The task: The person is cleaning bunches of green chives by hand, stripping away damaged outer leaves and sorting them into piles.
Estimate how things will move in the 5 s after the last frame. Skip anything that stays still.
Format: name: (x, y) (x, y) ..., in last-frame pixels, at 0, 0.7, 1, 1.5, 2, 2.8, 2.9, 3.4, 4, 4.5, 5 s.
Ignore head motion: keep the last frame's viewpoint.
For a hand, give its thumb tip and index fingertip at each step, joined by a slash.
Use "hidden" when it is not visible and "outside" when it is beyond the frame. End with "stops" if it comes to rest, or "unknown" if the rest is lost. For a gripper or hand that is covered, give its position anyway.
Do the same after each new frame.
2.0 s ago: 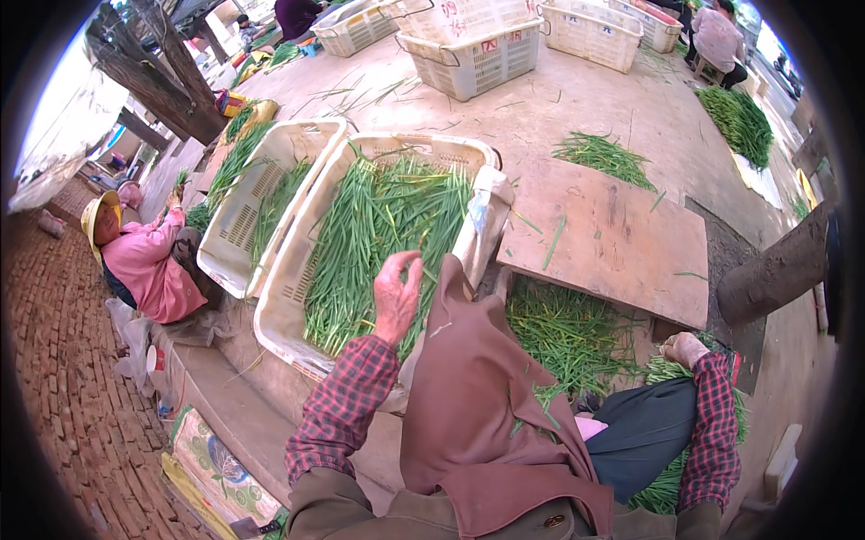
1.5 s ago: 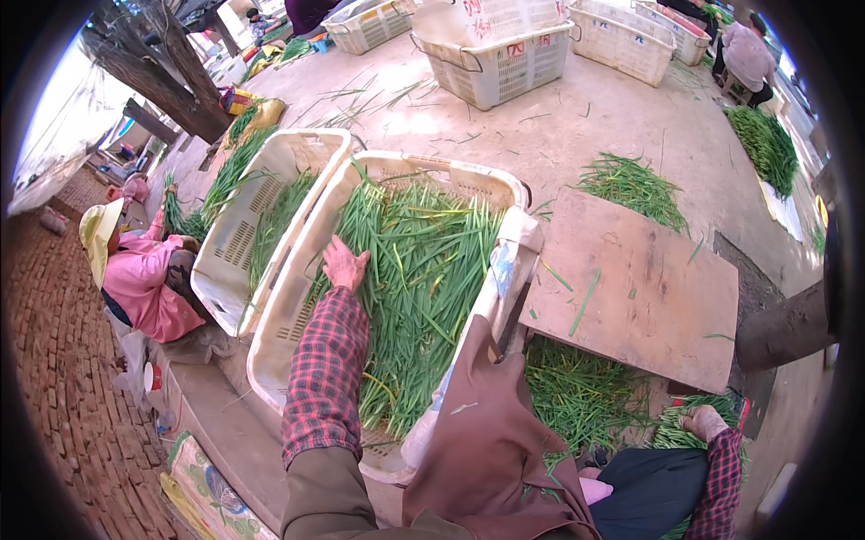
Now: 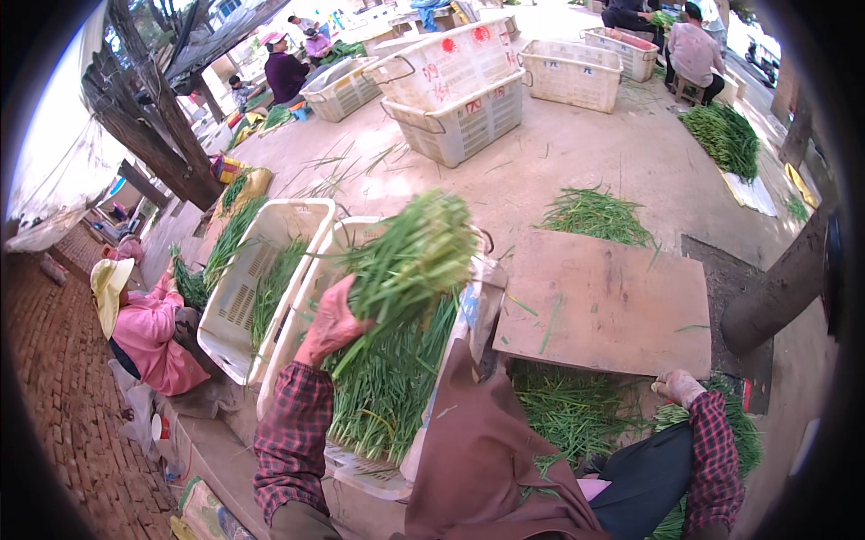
large bunch of green chives: (403, 267) (579, 296) (585, 301) (582, 300) (583, 300) (572, 321) (566, 321) (570, 312) (570, 341) (568, 336) (578, 351)
small bunch of green chives: hidden hidden hidden hidden hidden (620, 341) (616, 343) (612, 335) (652, 311) (657, 323) (657, 323)
left hand: (377, 313)/(365, 281) (572, 297)/(605, 284) (521, 314)/(523, 280) (586, 350)/(573, 352) (591, 353)/(590, 353) (572, 377)/(571, 372) (572, 378)/(570, 373) (577, 381)/(577, 379) (552, 395)/(549, 396) (566, 402)/(566, 400) (573, 428)/(574, 424)
right hand: (654, 387)/(657, 386) (660, 406)/(666, 401) (660, 397)/(666, 397) (627, 365)/(641, 352) (596, 359)/(597, 356) (624, 375)/(628, 371) (619, 377)/(621, 375) (589, 382)/(621, 374) (649, 363)/(659, 361) (608, 392)/(613, 382) (591, 395)/(574, 394)

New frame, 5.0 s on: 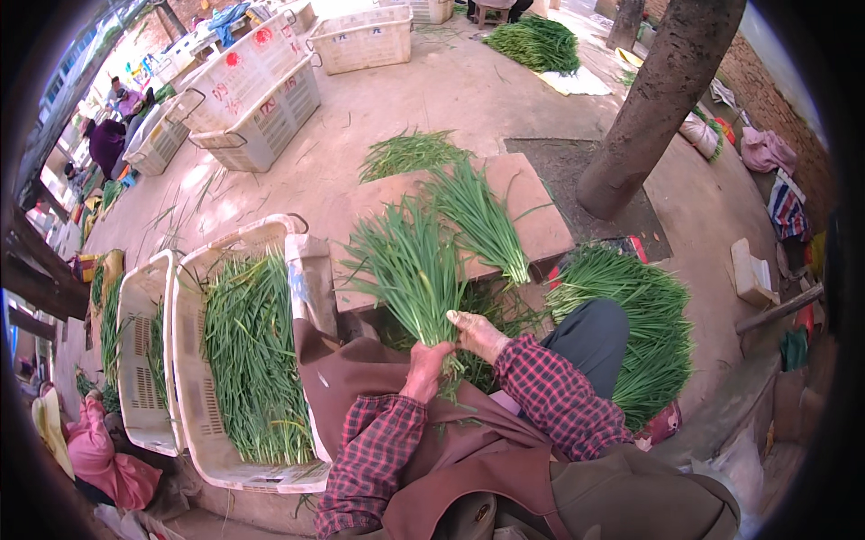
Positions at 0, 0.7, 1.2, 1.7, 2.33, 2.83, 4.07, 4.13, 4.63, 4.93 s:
large bunch of green chives: (419, 277) (429, 246) (374, 169) (386, 177) (333, 259) (353, 301) (332, 318) (332, 318) (325, 329) (325, 330)
left hand: (454, 346)/(453, 342) (460, 334)/(438, 303) (410, 222)/(399, 203) (416, 221)/(407, 214) (314, 228)/(317, 228) (318, 285)/(335, 283) (280, 305)/(295, 298) (281, 307)/(298, 299) (267, 323)/(284, 316) (273, 321)/(291, 312)
right hand: (453, 310)/(440, 316) (439, 290)/(431, 285) (403, 247)/(401, 212) (404, 230)/(402, 222) (458, 290)/(453, 277) (471, 291)/(466, 288) (428, 302)/(436, 310) (422, 306)/(434, 317) (492, 288)/(486, 295) (433, 316)/(436, 298)

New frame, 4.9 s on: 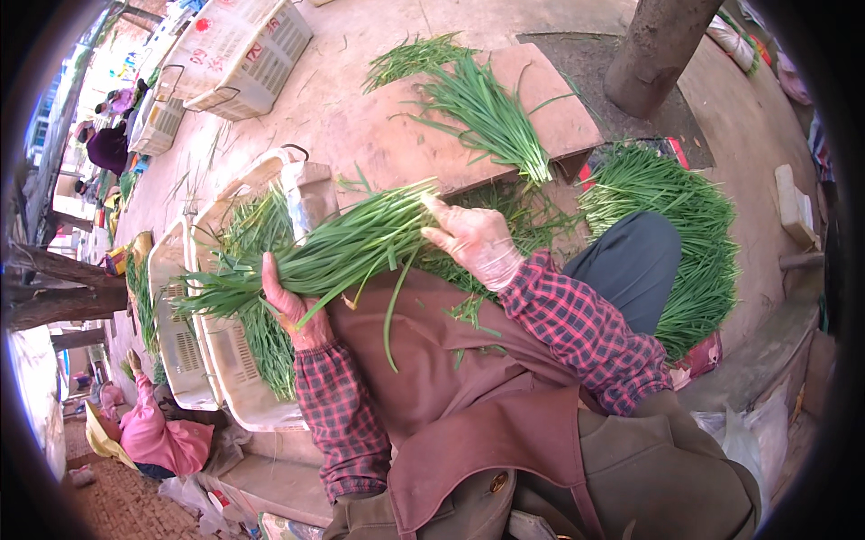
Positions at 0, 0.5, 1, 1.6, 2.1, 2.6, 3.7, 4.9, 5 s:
large bunch of green chives: (324, 256) (321, 254) (314, 259) (318, 255) (324, 252) (323, 244) (339, 236) stops
left hand: (265, 258)/(284, 245) (267, 256)/(280, 247) (254, 272)/(264, 263) (259, 263)/(271, 250) (261, 261)/(272, 250) (259, 259)/(271, 246) (274, 243)/(288, 231) stops
right hand: (431, 227)/(434, 206) (432, 246)/(431, 211) (500, 200)/(513, 214) (473, 218)/(475, 221) (466, 192)/(459, 199) (407, 244)/(399, 233) (439, 204)/(412, 227) (418, 241)/(410, 240) (419, 240)/(410, 240)

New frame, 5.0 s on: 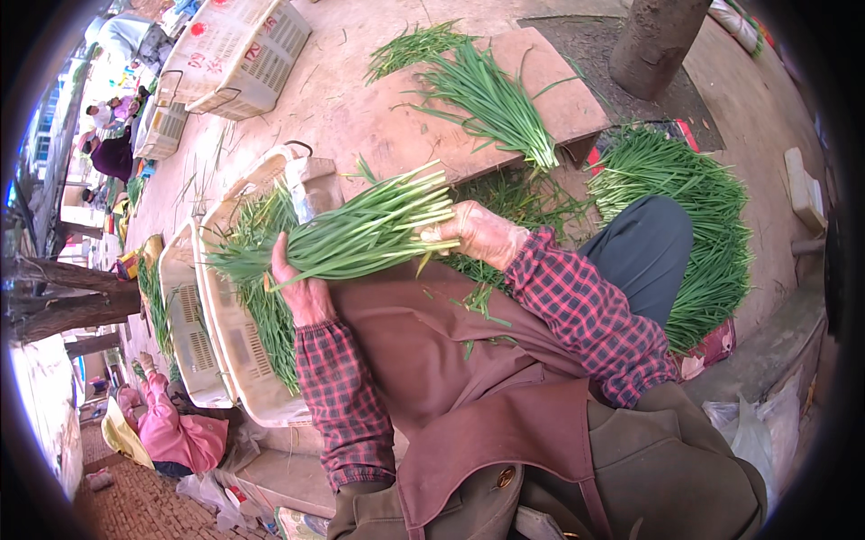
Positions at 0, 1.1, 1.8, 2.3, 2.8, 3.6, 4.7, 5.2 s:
large bunch of green chives: (345, 235) (333, 233) (340, 233) (333, 231) (335, 246) (321, 273) (310, 283) (318, 285)
left hand: (279, 239)/(293, 227) (276, 239)/(280, 229) (277, 241)/(289, 231) (269, 246)/(279, 234) (266, 244)/(277, 235) (236, 261)/(251, 275) (225, 278)/(241, 289) (237, 277)/(250, 287)
right hand: (424, 232)/(416, 232) (435, 235)/(430, 223) (416, 243)/(414, 217) (470, 200)/(468, 194) (444, 185)/(433, 168) (460, 230)/(453, 232) (467, 249)/(463, 251) (409, 236)/(406, 209)

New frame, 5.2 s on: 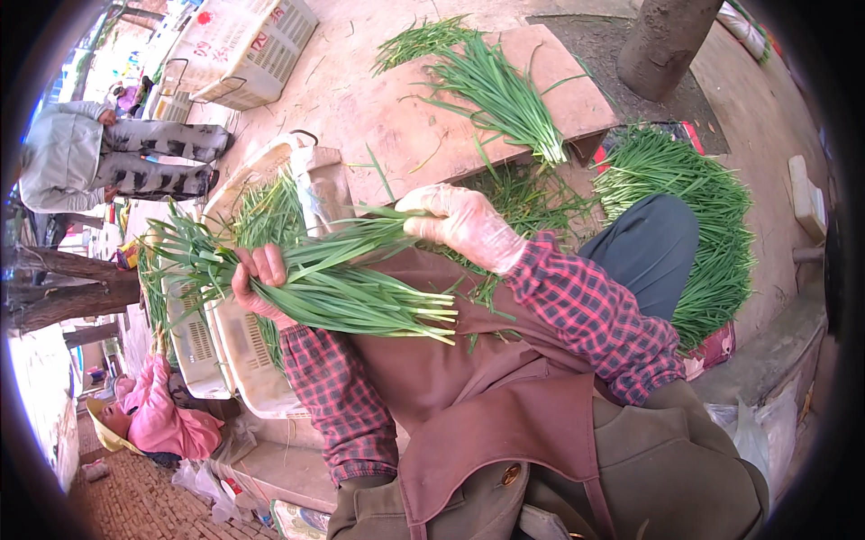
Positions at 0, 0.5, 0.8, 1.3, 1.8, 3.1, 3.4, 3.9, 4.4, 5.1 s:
large bunch of green chives: (319, 277) (320, 278) (325, 278) (317, 284) (312, 290) (495, 196) (498, 200) (474, 233) (444, 234) (429, 188)
left hand: (236, 268)/(250, 278) (242, 268)/(254, 281) (250, 264)/(263, 274) (229, 283)/(244, 289) (228, 287)/(242, 292) (461, 183)/(401, 159) (472, 271)/(482, 258) (471, 309)/(512, 283) (456, 325)/(474, 294) (472, 224)/(461, 209)
right hand: (414, 228)/(411, 201) (505, 224)/(507, 204) (404, 239)/(389, 220) (505, 215)/(508, 199) (468, 287)/(456, 289) (508, 207)/(482, 207) (511, 191)/(474, 189) (490, 218)/(463, 227) (476, 219)/(454, 227) (471, 257)/(481, 263)

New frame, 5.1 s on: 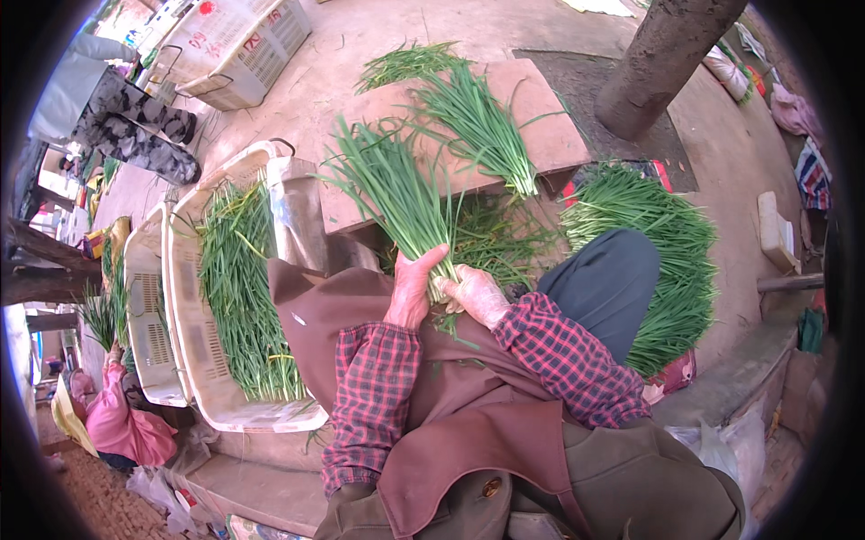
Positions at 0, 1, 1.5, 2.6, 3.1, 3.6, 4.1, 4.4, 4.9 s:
large bunch of green chives: (406, 209) (425, 201) (426, 200) (423, 197) (424, 194) (423, 195) (434, 201) (437, 235) (403, 275)
left hand: (444, 248)/(434, 232) (463, 258)/(453, 241) (469, 258)/(455, 238) (447, 244)/(449, 240) (445, 240)/(447, 234) (446, 240)/(446, 232) (463, 261)/(460, 248) (456, 321)/(457, 294) (411, 385)/(415, 367)
right hand: (441, 280)/(448, 287) (482, 250)/(478, 250) (457, 193)/(453, 200) (469, 298)/(458, 290) (461, 299)/(472, 290) (502, 276)/(500, 284) (465, 236)/(459, 235) (460, 259)/(446, 257) (436, 316)/(424, 306)

